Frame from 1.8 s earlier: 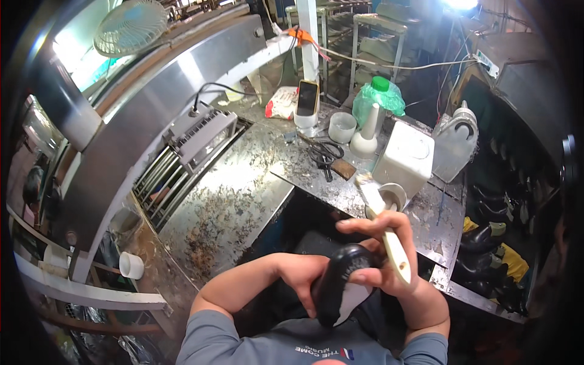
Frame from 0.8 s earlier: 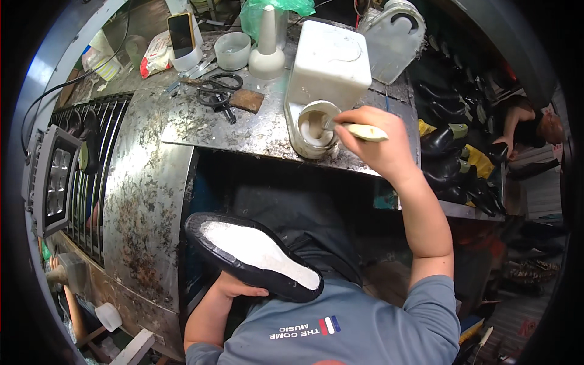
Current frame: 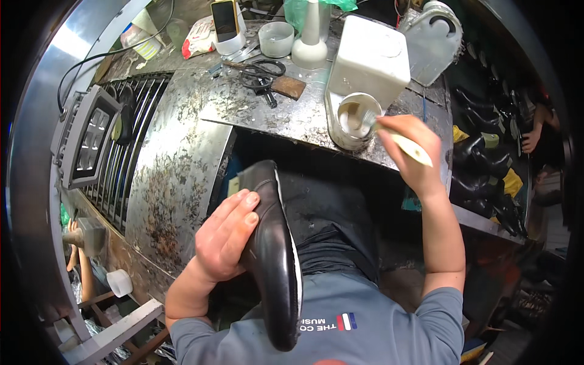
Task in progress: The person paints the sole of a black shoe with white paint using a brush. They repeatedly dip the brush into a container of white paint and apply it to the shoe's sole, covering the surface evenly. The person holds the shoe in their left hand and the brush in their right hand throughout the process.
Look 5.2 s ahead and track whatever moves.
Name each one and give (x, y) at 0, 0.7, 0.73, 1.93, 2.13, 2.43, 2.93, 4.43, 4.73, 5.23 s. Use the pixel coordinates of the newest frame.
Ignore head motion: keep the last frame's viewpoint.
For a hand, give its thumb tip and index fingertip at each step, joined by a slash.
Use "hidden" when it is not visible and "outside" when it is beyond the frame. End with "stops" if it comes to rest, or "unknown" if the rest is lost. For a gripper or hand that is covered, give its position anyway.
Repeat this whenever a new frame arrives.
paintbrush with cream handle: (392, 137) (354, 202) (354, 201) (376, 261) (377, 258) (380, 250) (367, 202) (391, 128) (399, 127) (392, 138)
black shoe with white sole: (272, 254) (260, 232) (260, 232) (251, 219) (253, 219) (257, 215) (269, 222) (263, 225) (261, 222) (258, 222)
left hand: (261, 232)/(254, 212) (251, 261)/(272, 258) (252, 261)/(273, 259) (233, 200)/(217, 166) (247, 206)/(221, 165) (263, 236)/(241, 179) (281, 288)/(276, 232) (240, 234)/(262, 209) (237, 232)/(260, 208) (235, 230)/(259, 204)
right hand: (381, 136)/(381, 123) (338, 212)/(335, 190) (338, 211)/(334, 189) (362, 274)/(352, 254) (362, 267)/(356, 250) (373, 263)/(358, 236) (347, 209)/(330, 182) (380, 126)/(382, 120) (383, 124)/(386, 115) (380, 141)/(381, 127)

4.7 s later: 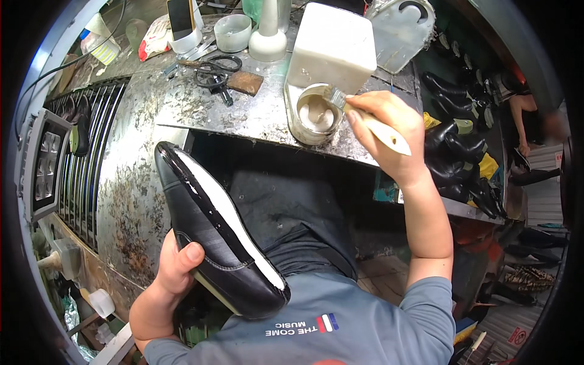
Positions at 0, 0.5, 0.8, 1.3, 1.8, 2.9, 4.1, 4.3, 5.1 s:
paintbrush with cream handle: (365, 119) (358, 132) (319, 230) (338, 264) (351, 273) (296, 230) (350, 183) (345, 178) (365, 159)
black shoe with white sole: (222, 233) (207, 235) (227, 231) (224, 225) (241, 242) (236, 273) (96, 161) (91, 142) (93, 123)
left hand: (196, 248)/(221, 217) (193, 247)/(219, 212) (203, 250)/(226, 215) (193, 241)/(221, 211) (196, 217)/(237, 202) (256, 232)/(300, 230) (98, 166)/(89, 162) (90, 142)/(74, 143) (87, 126)/(74, 127)
right hand: (347, 116)/(350, 106) (344, 135)/(345, 120) (290, 241)/(287, 222) (312, 275)/(305, 265) (320, 284)/(308, 277) (275, 264)/(265, 262) (354, 196)/(338, 176) (347, 188)/(336, 172) (354, 164)/(349, 143)

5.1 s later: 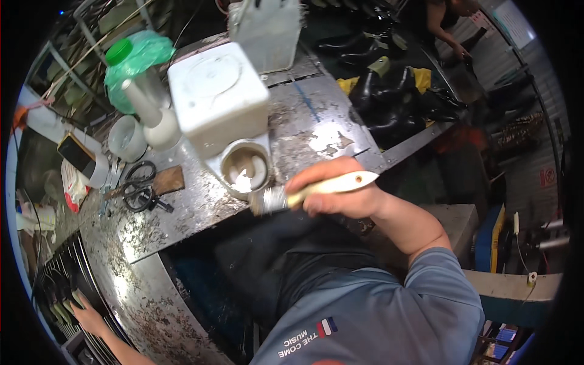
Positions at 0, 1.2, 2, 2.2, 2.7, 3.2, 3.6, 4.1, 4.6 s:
paintbrush with cream handle: (312, 191) (356, 178) (273, 161) (288, 162) (302, 163) (302, 227) (301, 262) (331, 278) (369, 291)
black shoe with white sole: (80, 287) (83, 309) stops
black shoe with white sole: hidden (327, 275) (266, 317) (261, 323) (265, 345) (269, 330) (264, 330) (260, 327) (251, 318)
left hand: (78, 293)/(69, 300) (304, 329)/(294, 248) (287, 351)/(263, 294) (293, 356)/(256, 301) (226, 314)/(225, 301) (257, 338)/(261, 342) (271, 348)/(282, 348) (252, 337)/(256, 338) (218, 322)/(212, 317)
right hand: (306, 205)/(288, 186) (346, 269)/(327, 171) (264, 164)/(259, 160) (268, 170)/(263, 162) (277, 168)/(271, 157) (296, 246)/(276, 231) (287, 282)/(272, 272) (321, 302)/(311, 296) (354, 312)/(340, 311)

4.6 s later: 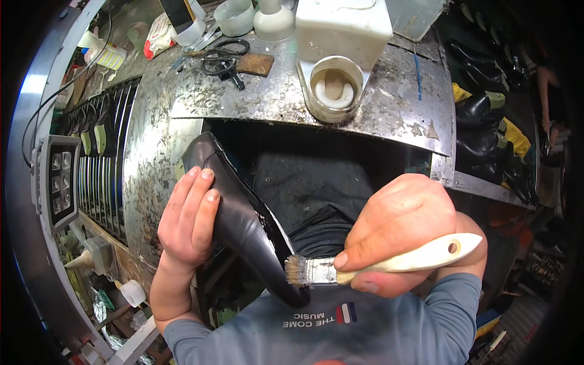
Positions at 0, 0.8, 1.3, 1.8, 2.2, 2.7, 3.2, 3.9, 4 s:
paintbrush with cream handle: (383, 263) (382, 264) (363, 223) (343, 231) (348, 252) (377, 94) (385, 100) (350, 252) (352, 257)
left hand: (213, 203)/(212, 191) (267, 235)/(241, 186) (276, 282)/(262, 212) (243, 260)/(265, 209) (222, 241)/(258, 206) (211, 238)/(246, 205) (201, 232)/(239, 202) (202, 227)/(242, 199) (201, 226)/(241, 198)
right hand: (352, 276)/(341, 262) (357, 275)/(341, 255) (329, 228)/(310, 212) (318, 237)/(301, 227) (321, 259)/(315, 252) (361, 94)/(361, 85) (362, 99)/(363, 81) (314, 265)/(311, 255) (317, 269)/(313, 259)

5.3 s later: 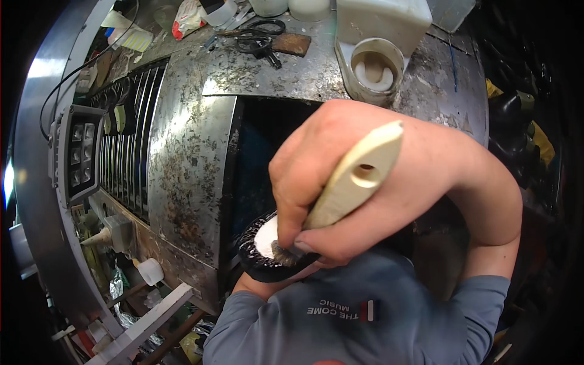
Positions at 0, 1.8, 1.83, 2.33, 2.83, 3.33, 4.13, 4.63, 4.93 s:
paintbrush with cream handle: (338, 193) (354, 136) (355, 133) (352, 121) (494, 141) (494, 142) hidden (443, 100) (426, 78)
black shoe with white sole: (274, 248) (131, 119) (132, 114) (139, 109) (132, 104) stops
black shoe with white sole: (510, 141) (510, 141) (510, 141) (510, 141) (510, 141) (517, 145) (512, 192) (323, 212) (296, 216)
left hand: (338, 180)/(386, 204) (131, 114)/(118, 119) (134, 112)/(123, 116) (133, 110)/(119, 114) (201, 143)/(193, 125) (260, 166)/(257, 150) (349, 210)/(354, 145) (307, 267)/(336, 216) (294, 266)/(318, 210)
right hand: (315, 243)/(305, 237) (350, 140)/(339, 130) (347, 134)/(336, 129) (365, 100)/(342, 119) (482, 137)/(484, 114) (494, 147)/(494, 134) unknown

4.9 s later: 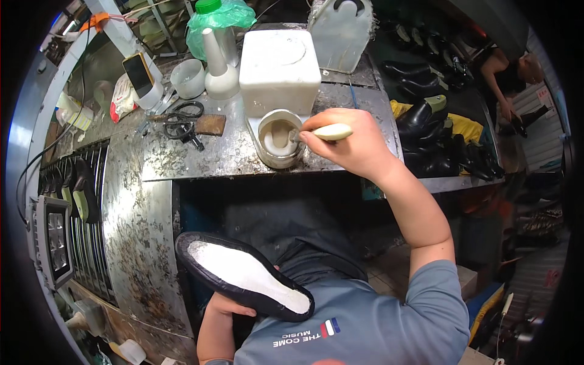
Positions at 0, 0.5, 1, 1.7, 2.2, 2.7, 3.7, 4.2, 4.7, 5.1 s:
paintbrush with cream handle: (321, 133) (313, 141) (327, 144) (301, 223) (318, 246) (336, 276) (307, 246) (292, 236) (306, 263) (319, 150)
black shoe with white sole: (245, 276) (231, 274) (246, 295) (233, 277) (225, 269) (220, 263) (231, 257) (235, 262) (227, 263) (225, 265)
left hand: (258, 318)/(263, 266) (255, 316)/(240, 257) (233, 268)/(215, 249) (229, 297)/(246, 299) (216, 287)/(227, 282) (196, 253)/(181, 236) (261, 304)/(233, 255) (251, 307)/(250, 266) (224, 290)/(242, 257) (211, 288)/(226, 251)
right hand: (305, 138)/(308, 132) (303, 144)/(302, 135) (308, 143)/(307, 132) (287, 238)/(277, 219) (301, 265)/(293, 253) (322, 293)/(308, 279) (292, 258)/(268, 233) (269, 245)/(261, 231) (288, 272)/(278, 265) (299, 160)/(297, 144)

